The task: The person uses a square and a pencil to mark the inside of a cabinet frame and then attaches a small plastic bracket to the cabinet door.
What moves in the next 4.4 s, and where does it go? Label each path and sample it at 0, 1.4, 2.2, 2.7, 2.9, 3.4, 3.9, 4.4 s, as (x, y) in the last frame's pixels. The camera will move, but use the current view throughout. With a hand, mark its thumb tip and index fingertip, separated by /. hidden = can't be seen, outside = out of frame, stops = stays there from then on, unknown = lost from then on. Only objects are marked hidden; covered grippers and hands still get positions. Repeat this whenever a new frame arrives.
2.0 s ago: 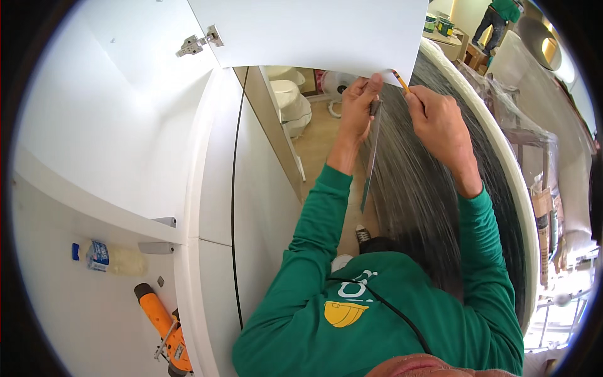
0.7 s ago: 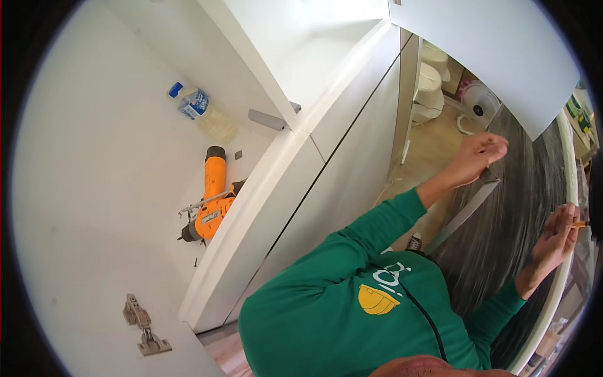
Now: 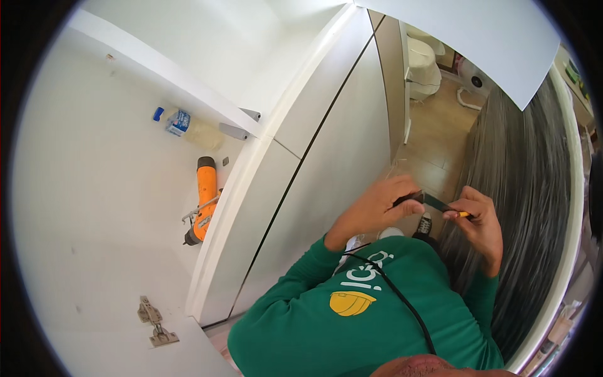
metal try square: (432, 201) (310, 182) (233, 179) stops
yellow pencil: (464, 215) (368, 144) (362, 87) (326, 112) (315, 113) (304, 109) stops
left hand: (422, 210)/(417, 198) (295, 212)/(289, 204) (253, 142)/(243, 153) stops
right hand: (448, 214)/(449, 209) (345, 154)/(342, 148) (335, 81)/(326, 111) (298, 124)/(292, 119) (288, 125)/(289, 123) (274, 123)/(276, 117) stops

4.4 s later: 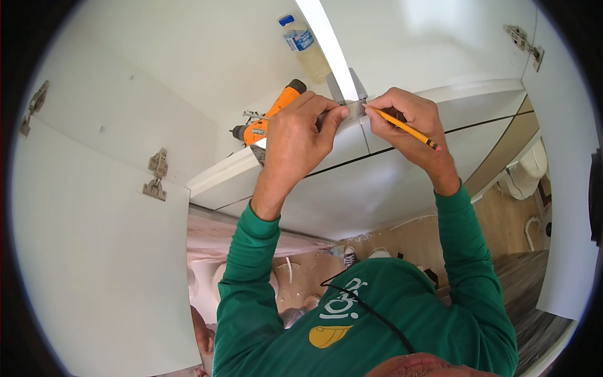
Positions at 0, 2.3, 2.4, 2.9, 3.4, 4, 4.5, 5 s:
metal try square: (303, 125) (297, 168) (280, 149) (287, 134) (291, 131) (293, 126) (298, 123) (298, 123)
yellow pencil: (403, 126) (526, 221) (479, 134) (361, 59) (355, 54) (357, 56) (369, 48) (374, 39)
white hinged cabinet door: (573, 156) (511, 85) (441, 64) (471, 54) (473, 57) (473, 55) (470, 36) (473, 29)
left hand: (343, 111)/(334, 112) (328, 152)/(322, 151) (316, 136)/(308, 134) (325, 115)/(319, 114) (327, 114)/(320, 112) (332, 109)/(326, 107) (340, 107)/(332, 106) (341, 107)/(332, 107)
right hand: (371, 114)/(378, 111) (469, 129)/(533, 89) (414, 70)/(467, 43) (335, 26)/outside (330, 28)/outside (333, 27)/outside (339, 19)/outside (341, 20)/outside

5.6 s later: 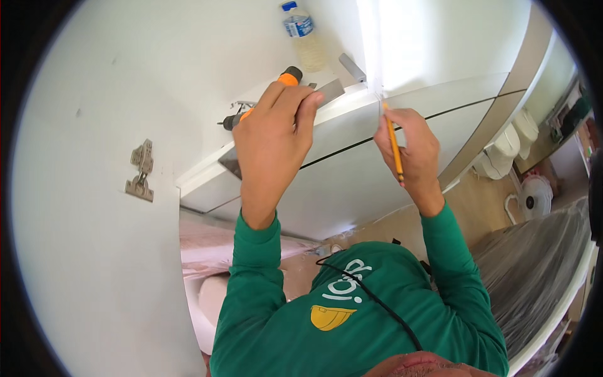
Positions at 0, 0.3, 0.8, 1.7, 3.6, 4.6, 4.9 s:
metal try square: (281, 121) (277, 133) (279, 134) (290, 136) (320, 103) stops
yellow pencil: (393, 141) (384, 122) (382, 124) (410, 51) hidden (413, 100) (413, 100)
white hinged cabinet door: (448, 28) (448, 28) (448, 28) (470, 44) (557, 124) (550, 126) (550, 126)
left hand: (315, 96)/(308, 96) (302, 117)/(296, 114) (300, 120)/(293, 118) (312, 126)/(306, 123) (358, 87)/(350, 86) stops
right hand: (386, 126)/(391, 112) (378, 110)/(380, 99) (374, 103)/(381, 100) (387, 32)/(413, 11) (565, 270)/(567, 229) (385, 91)/(388, 88) (384, 91)/(388, 88)

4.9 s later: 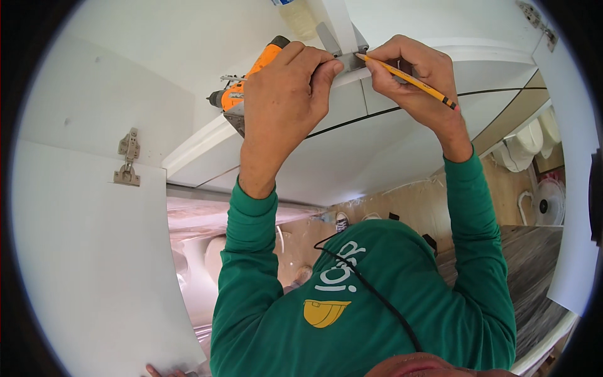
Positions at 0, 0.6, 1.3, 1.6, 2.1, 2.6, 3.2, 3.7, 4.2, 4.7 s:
metal try square: (292, 83) (291, 84) (293, 82) (363, 112) (466, 198) (487, 241) (531, 209) (553, 227) (554, 233) (529, 230)
yellow pencil: (406, 79) (408, 81) (442, 85) (516, 206) (491, 292) (473, 322) outside (464, 373) (507, 330) (489, 333)
left hand: (336, 65)/(327, 62) (335, 65)/(326, 62) (336, 68)/(329, 67) (398, 110)/(396, 106) (486, 226)/(484, 220) (490, 275)/(491, 271) (536, 254)/(536, 243) (551, 269)/(555, 259) (547, 268)/(551, 263) (523, 272)/(528, 274)
right hand: (368, 67)/(375, 63) (368, 68)/(376, 65) (401, 71)/(404, 67) (499, 182)/(501, 175) (500, 261)/(504, 246) (490, 293)/(488, 291) (481, 365)/(483, 354) (496, 354)/(499, 347) (527, 308)/(532, 308) (516, 303)/(519, 305)

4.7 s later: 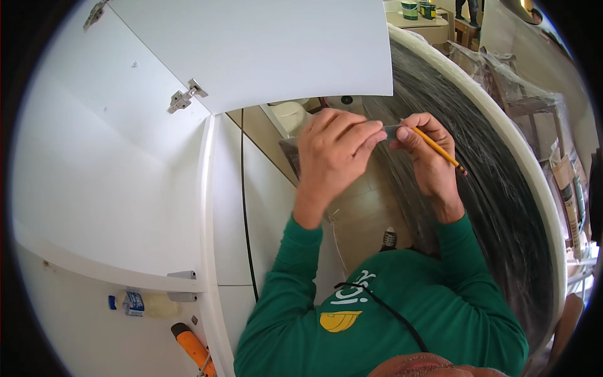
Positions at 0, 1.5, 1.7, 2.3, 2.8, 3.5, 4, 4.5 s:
metal try square: (339, 137) (330, 91) (328, 91) (327, 90) (312, 90) (314, 90) (313, 89) (307, 91)
yellow pencil: (435, 146) (429, 112) (425, 115) (427, 111) (436, 121) (435, 119) (434, 113) (445, 124)
left hand: (376, 132)/(374, 128) (340, 88)/(336, 85) (339, 89)/(336, 85) (340, 87)/(336, 88) (335, 84)/(336, 85) (336, 84)/(337, 87) (337, 84)/(338, 81) (339, 84)/(339, 80)
right hand: (403, 129)/(404, 123) (404, 91)/(403, 84) (399, 92)/(399, 85) (398, 92)/(399, 85) (401, 92)/(403, 89) (401, 92)/(402, 89) (395, 83)/(399, 84) (411, 92)/(408, 87)

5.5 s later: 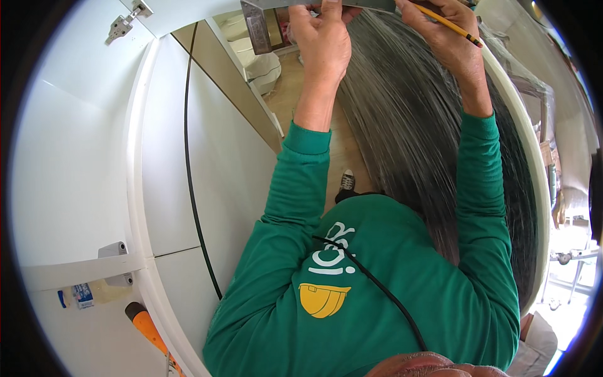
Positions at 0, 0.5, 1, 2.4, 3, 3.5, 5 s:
metal try square: (306, 2) (308, 2) (314, 1) (293, 121) (245, 30) (258, 12) (259, 10)
yellow pencil: (443, 21) (442, 21) (442, 21) (486, 96) (408, 62) (401, 53) (397, 41)
white hinged cabinet door: (193, 7) (193, 7) (193, 7) (193, 7) outside outside outside
left hand: outside outside outside (315, 101)/(312, 93) (265, 4)/(222, 9) outside outside
right hand: (403, 1)/(404, 2) (401, 1)/(403, 1) (402, 1)/(405, 2) (475, 61)/(458, 50) (391, 9)/(396, 13) (383, 8)/(389, 12) (380, 4)/(393, 9)

